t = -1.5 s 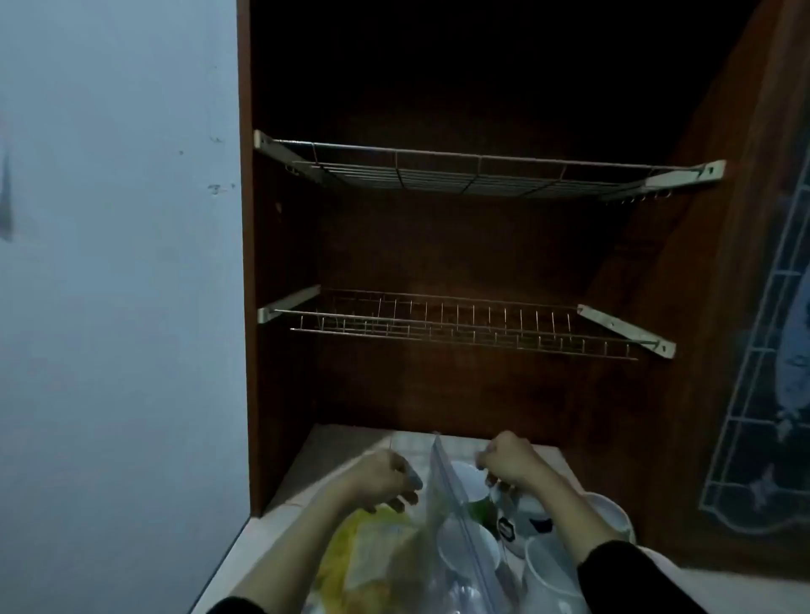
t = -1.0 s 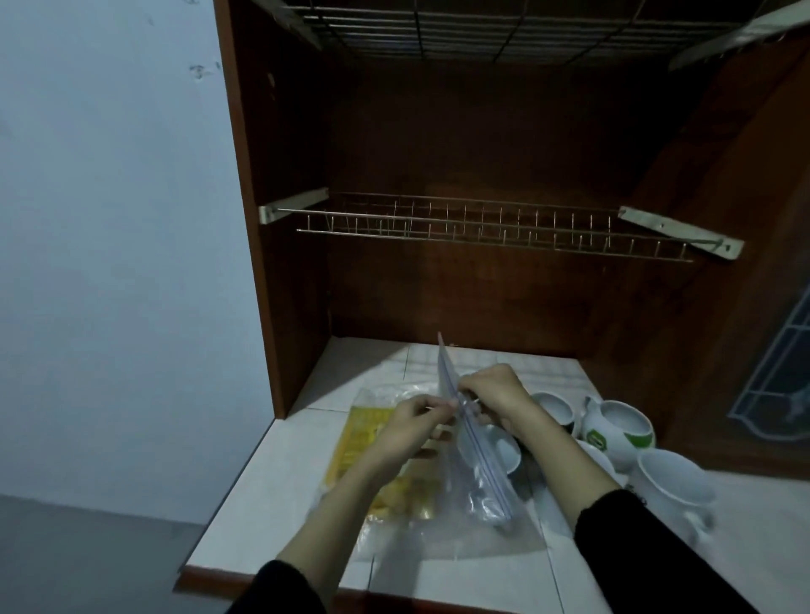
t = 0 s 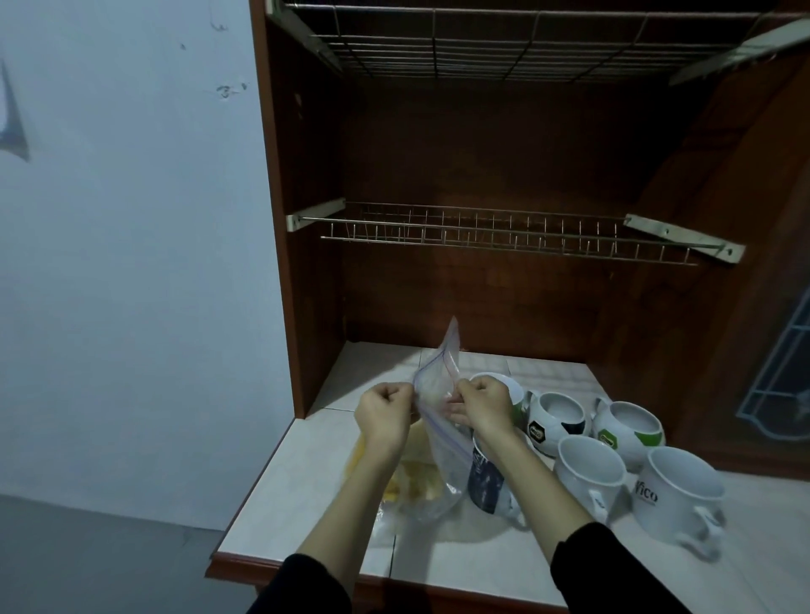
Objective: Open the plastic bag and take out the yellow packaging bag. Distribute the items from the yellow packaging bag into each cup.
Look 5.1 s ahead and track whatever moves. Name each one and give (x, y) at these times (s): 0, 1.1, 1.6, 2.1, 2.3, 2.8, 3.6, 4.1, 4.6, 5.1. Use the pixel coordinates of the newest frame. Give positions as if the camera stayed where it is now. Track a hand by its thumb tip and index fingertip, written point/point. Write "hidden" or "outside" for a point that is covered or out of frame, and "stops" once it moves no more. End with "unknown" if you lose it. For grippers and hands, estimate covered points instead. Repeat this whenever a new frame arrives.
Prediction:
clear zip plastic bag: (424, 441) (358, 382) (356, 452) (375, 459) (372, 459) (370, 453) (368, 416) (366, 378) (345, 381) (345, 381)
yellow tea packaging bag: (402, 466) (332, 425) (344, 462) (385, 437) (435, 416) (482, 364) (433, 373) (429, 358) (429, 395) (409, 417)
left hand: (407, 391)/(415, 396) (348, 333)/(334, 312) (390, 383)/(378, 363) (362, 444)/(333, 429) (387, 455)/(332, 435) (443, 489)/(407, 448) (414, 424)/(386, 405) (382, 379)/(373, 367) (391, 402)/(423, 404) (369, 416)/(400, 418)
right hand: (458, 389)/(458, 394) (436, 386)/(432, 376) (391, 439)/(393, 442) (413, 419)/(409, 413) (467, 400)/(448, 391) (517, 343)/(502, 321) (456, 355)/(440, 346) (448, 341)/(434, 335) (478, 374)/(462, 339) (420, 377)/(423, 386)

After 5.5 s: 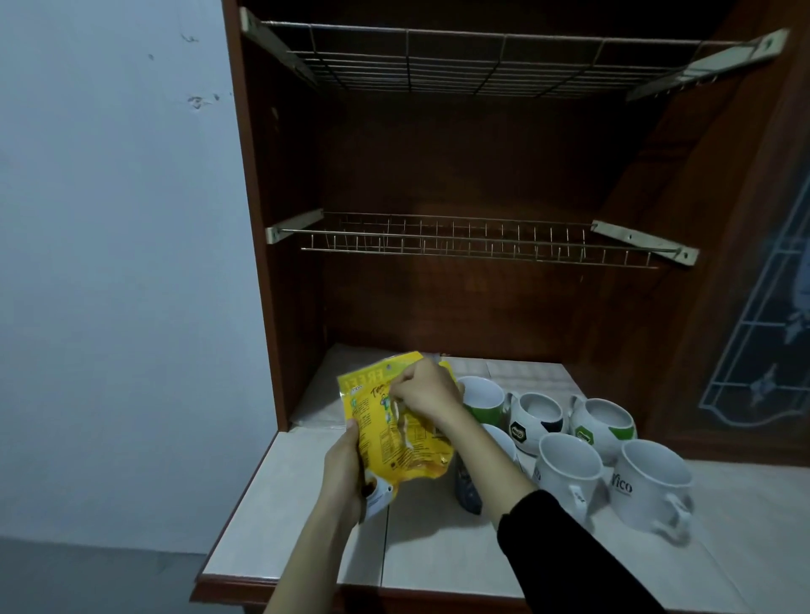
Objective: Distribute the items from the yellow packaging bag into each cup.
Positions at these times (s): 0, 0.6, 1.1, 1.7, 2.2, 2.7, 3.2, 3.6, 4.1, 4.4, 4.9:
yellow tea packaging bag: (395, 428) (398, 406) (410, 411) (465, 384) (467, 381) (485, 382) (508, 383) (528, 380) (520, 368) (533, 370) (550, 372)
white tea bag: hidden hidden hidden (501, 317) (542, 400) hidden hidden hidden hidden hidden hidden
white tea bag: hidden hidden hidden hidden hidden hidden hidden hidden (633, 369) (618, 412) hidden
left hand: (357, 423)/(384, 424) (355, 414)/(375, 413) (370, 408)/(394, 410) (416, 381)/(438, 387) (416, 373)/(433, 382) (442, 362)/(460, 371) (463, 364)/(482, 370) (517, 362)/(520, 375) (504, 364)/(504, 366) (516, 358)/(518, 362) (538, 353)/(540, 360)
right hand: (393, 387)/(397, 403) (500, 344)/(496, 355) (423, 375)/(425, 383) (506, 324)/(512, 316) (553, 391)/(560, 399) (489, 355)/(488, 367) (514, 366)/(503, 364) (542, 365)/(534, 358) (654, 355)/(638, 351) (631, 398)/(619, 395) (562, 325)/(572, 357)

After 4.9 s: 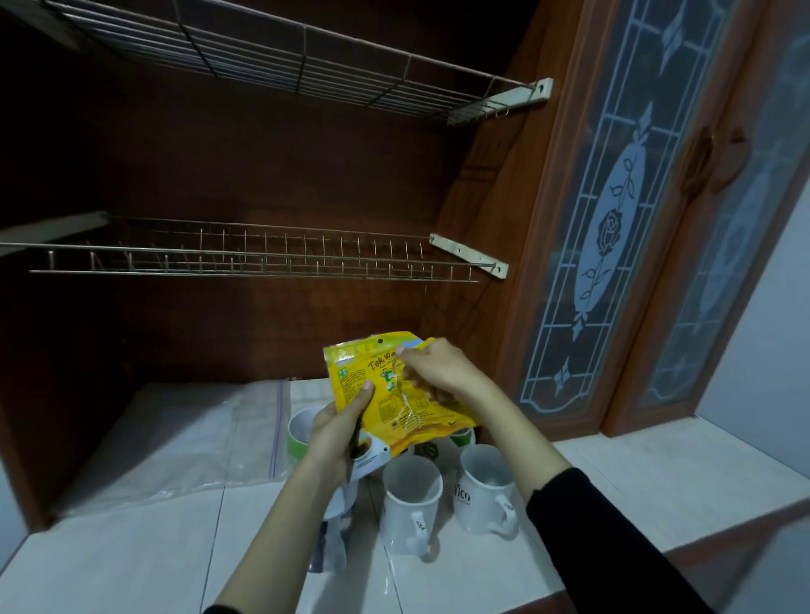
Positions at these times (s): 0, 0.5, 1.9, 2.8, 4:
yellow tea packaging bag: (387, 396) (400, 407) (367, 423) (294, 429) (214, 460)
left hand: (373, 378)/(377, 385) (381, 391)/(383, 400) (338, 441)/(343, 422) (260, 453)/(272, 438) (161, 499)/(185, 482)
right hand: (395, 346)/(407, 379) (434, 364)/(450, 366) (387, 426)/(383, 428) (414, 376)/(415, 384) (199, 493)/(206, 517)

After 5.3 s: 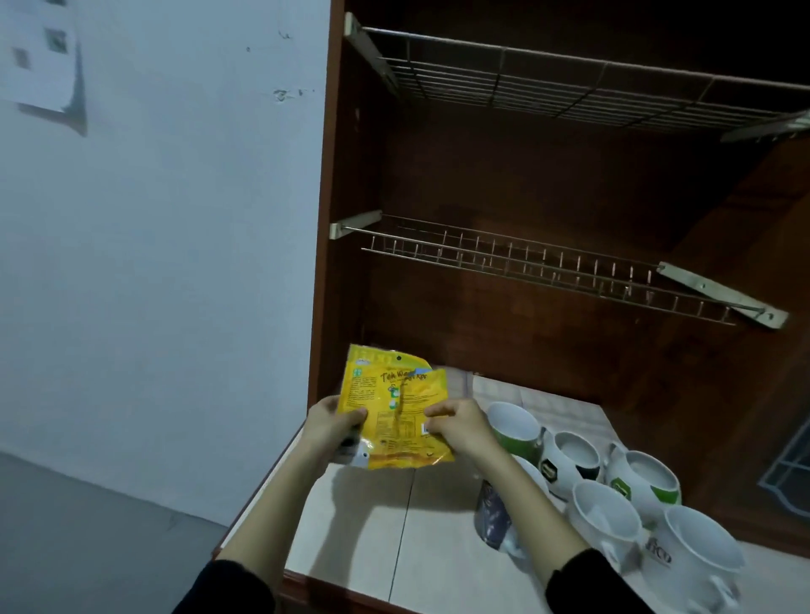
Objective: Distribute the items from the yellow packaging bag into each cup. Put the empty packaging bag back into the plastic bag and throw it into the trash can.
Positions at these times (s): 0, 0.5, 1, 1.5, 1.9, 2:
clear zip plastic bag: (449, 384) (449, 384) (409, 399) (398, 386) (402, 398) (404, 397)
yellow tea packaging bag: (395, 409) (398, 378) (398, 389) stops
left hand: (364, 409)/(360, 404) (364, 380)/(361, 368) (371, 395)/(368, 391) (399, 378)/(397, 372) (390, 388)/(378, 364) (399, 387)/(393, 366)
right hand: (423, 428)/(420, 415) (416, 402)/(417, 398) (408, 407)/(456, 392) (395, 354)/(390, 366) (419, 395)/(409, 371) (423, 386)/(410, 353)

